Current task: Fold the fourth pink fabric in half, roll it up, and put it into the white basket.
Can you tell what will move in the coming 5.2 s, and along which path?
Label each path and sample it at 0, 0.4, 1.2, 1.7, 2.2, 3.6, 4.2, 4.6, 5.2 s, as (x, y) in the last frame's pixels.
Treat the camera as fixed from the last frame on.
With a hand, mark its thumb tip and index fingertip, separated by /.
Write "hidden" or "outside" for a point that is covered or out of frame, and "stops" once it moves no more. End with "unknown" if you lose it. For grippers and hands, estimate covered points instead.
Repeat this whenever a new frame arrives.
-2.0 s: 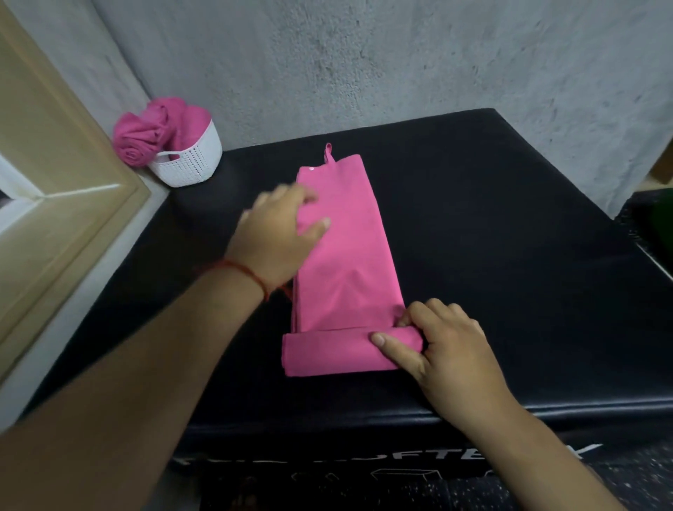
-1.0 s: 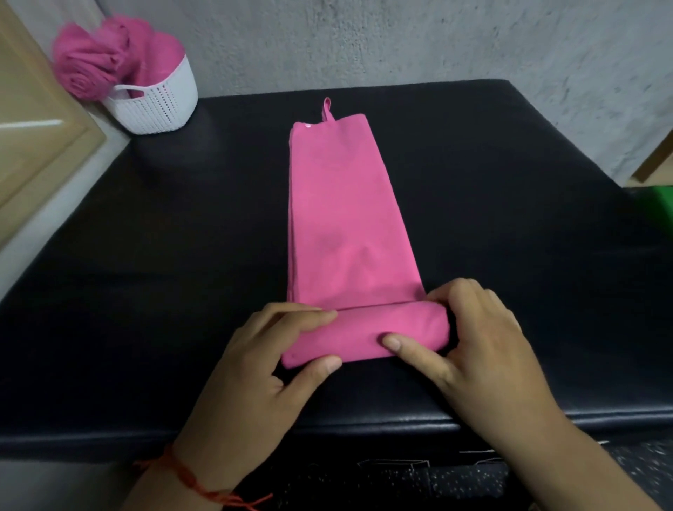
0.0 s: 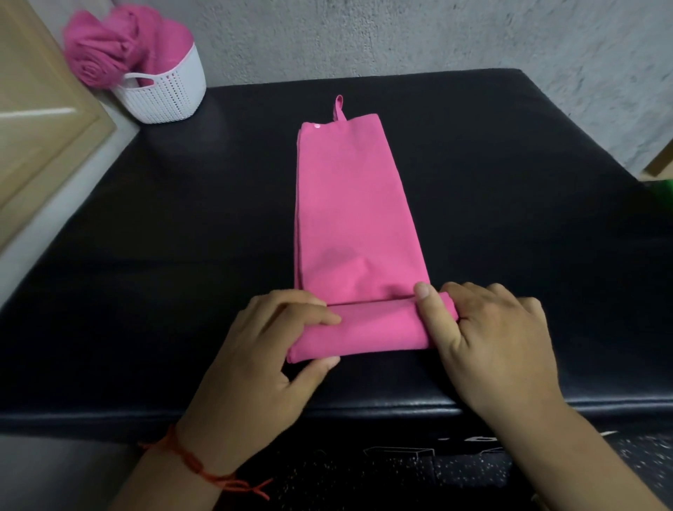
pink fabric with loop strap: (357, 251) (356, 240) (355, 255) (356, 244) (360, 260) (362, 266) (362, 262) (366, 262) (363, 271)
left hand: (334, 361)/(332, 323) (333, 329)/(322, 287) (330, 359)/(324, 311) (333, 326)/(323, 279) (331, 332)/(321, 301) (307, 291)/(315, 306) (316, 352)/(321, 293) (320, 330)/(308, 280) (301, 283)/(303, 316)
right hand: (430, 286)/(446, 326) (414, 303)/(432, 292) (413, 296)/(440, 309) (408, 301)/(427, 288) (418, 291)/(433, 315) (426, 289)/(433, 309) (400, 315)/(429, 279) (395, 314)/(429, 299) (425, 300)/(422, 281)

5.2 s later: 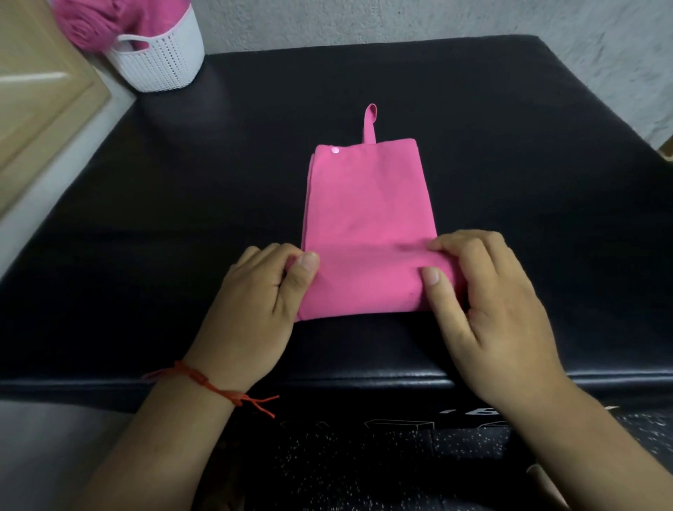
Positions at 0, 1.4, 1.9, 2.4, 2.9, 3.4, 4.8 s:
pink fabric with loop strap: (370, 240) (375, 243) (378, 262) (374, 272) (373, 267) (372, 269) (372, 282)
left hand: (306, 251)/(307, 286) (336, 294)/(327, 253) (311, 246)/(318, 282) (322, 269)/(319, 263) (348, 334)/(329, 271) (336, 281)/(328, 270) (349, 300)/(333, 272)
right hand: (434, 270)/(430, 252) (450, 279)/(413, 271) (419, 275)/(426, 277) (433, 254)/(445, 286) (443, 239)/(452, 287) (401, 309)/(435, 250) (452, 262)/(427, 260)

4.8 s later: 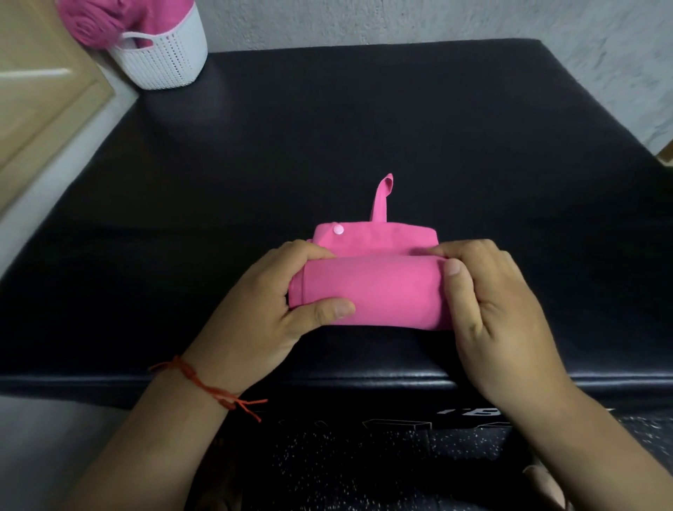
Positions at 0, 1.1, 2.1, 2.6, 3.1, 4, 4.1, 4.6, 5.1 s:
pink fabric with loop strap: (374, 282) (381, 294) (399, 290) (409, 312) (405, 281) (362, 227) (363, 230) (353, 236) (426, 304)
left hand: (351, 300)/(336, 272) (365, 327)/(355, 265) (380, 330)/(377, 253) (426, 388)/(420, 257) (398, 333)/(422, 203) (357, 295)/(361, 185) (357, 296)/(363, 186) (315, 314)/(354, 215) (351, 324)/(421, 284)
right hand: (454, 264)/(429, 261) (397, 314)/(407, 269) (396, 346)/(412, 236) (415, 311)/(417, 256) (438, 236)/(411, 221) (384, 290)/(389, 276) (390, 283)/(391, 281) (485, 207)/(478, 221) (457, 233)/(453, 251)

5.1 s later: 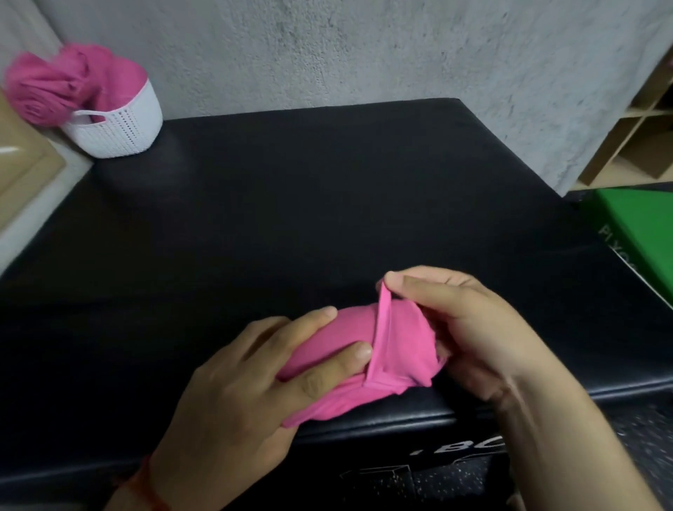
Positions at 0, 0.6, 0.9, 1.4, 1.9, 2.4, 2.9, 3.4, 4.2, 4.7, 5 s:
pink fabric with loop strap: (363, 356) (361, 303) (326, 303) (330, 322) (331, 327) (324, 335) (320, 338) (320, 335) (249, 310) (188, 221) (194, 206)
left hand: (299, 382)/(354, 339) (336, 362)/(341, 275) (314, 365)/(304, 303) (313, 359)/(314, 305) (314, 337)/(315, 319) (305, 334)/(313, 326) (304, 379)/(302, 318) (290, 323)/(278, 308) (152, 265)/(185, 288) (156, 316)/(142, 289) (126, 219)/(109, 192)
right hand: (383, 287)/(385, 301) (345, 338)/(344, 349) (389, 314)/(360, 273) (369, 298)/(362, 262) (353, 326)/(345, 317) (349, 338)/(335, 322) (354, 377)/(340, 336) (368, 330)/(359, 303) (310, 283)/(289, 274) (209, 271)/(206, 216) (205, 250)/(234, 195)

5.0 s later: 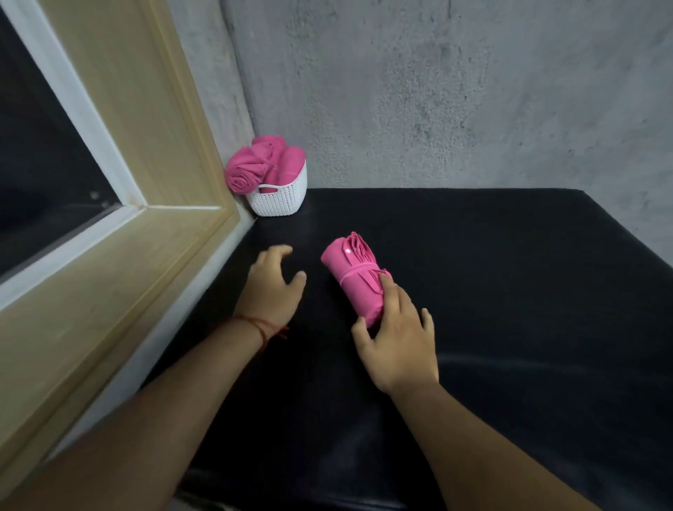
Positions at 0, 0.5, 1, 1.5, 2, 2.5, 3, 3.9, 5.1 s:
pink fabric with loop strap: (357, 276) (359, 270) (364, 270) (435, 280) (640, 414) (671, 447) outside outside outside
white plastic basket: (280, 195) (288, 198) (298, 202) (339, 264) (534, 426) (608, 510) stops
pink fabric roll with white snaps: (248, 169) (249, 173) (250, 178) (287, 235) (445, 407) (590, 481) (536, 443) (546, 468) (604, 495)
pink fabric roll with flared end: (269, 145) (276, 149) (285, 153) (331, 191) (561, 317) hidden hidden hidden hidden
smooth pink fabric roll: (290, 164) (295, 169) (300, 173) (346, 230) (544, 390) outside stops
right hand: (363, 314)/(388, 271) (354, 308)/(382, 269) (356, 308)/(382, 270) (410, 307)/(442, 277) (595, 467)/(649, 422) (610, 504)/(648, 445) (608, 508)/(641, 438) (608, 501)/(642, 435) outside/(576, 505)

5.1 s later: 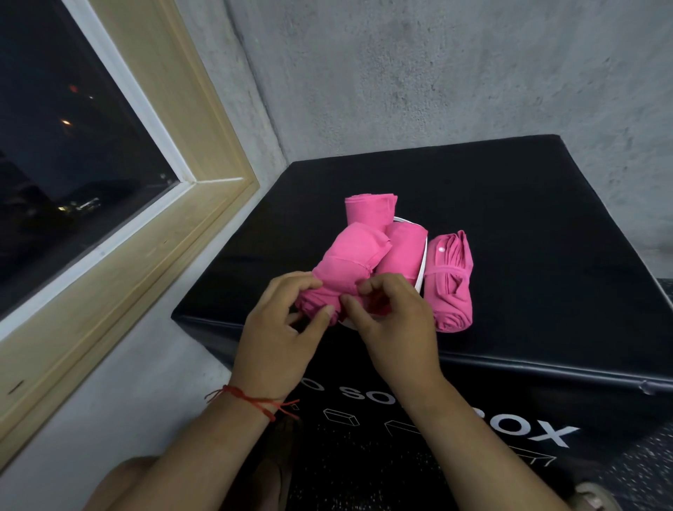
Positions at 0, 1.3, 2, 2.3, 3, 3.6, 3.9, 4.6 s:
pink fabric with loop strap: (449, 281) (449, 281) (467, 261) stops
pink fabric roll with white snaps: (344, 269) (338, 277) (298, 274) (296, 265) (288, 266) (294, 241) (294, 241) hidden
pink fabric roll with flared end: (371, 212) (371, 212) (371, 212) (371, 212) (371, 212) (370, 197) (347, 239) (369, 246)
left hand: (332, 310)/(324, 284) (336, 321)/(342, 286) (277, 282)/(271, 298) (287, 272)/(290, 260) (295, 260)/(271, 239) (375, 188)/(345, 186) (378, 223)/(346, 203) (392, 224)/(355, 208)
right hand: (347, 302)/(361, 292) (385, 293)/(383, 283) (425, 287)/(429, 274) (425, 289)/(428, 275) (454, 302)/(444, 275) (436, 296)/(436, 275) (432, 297)/(434, 275) (429, 292)/(430, 275)

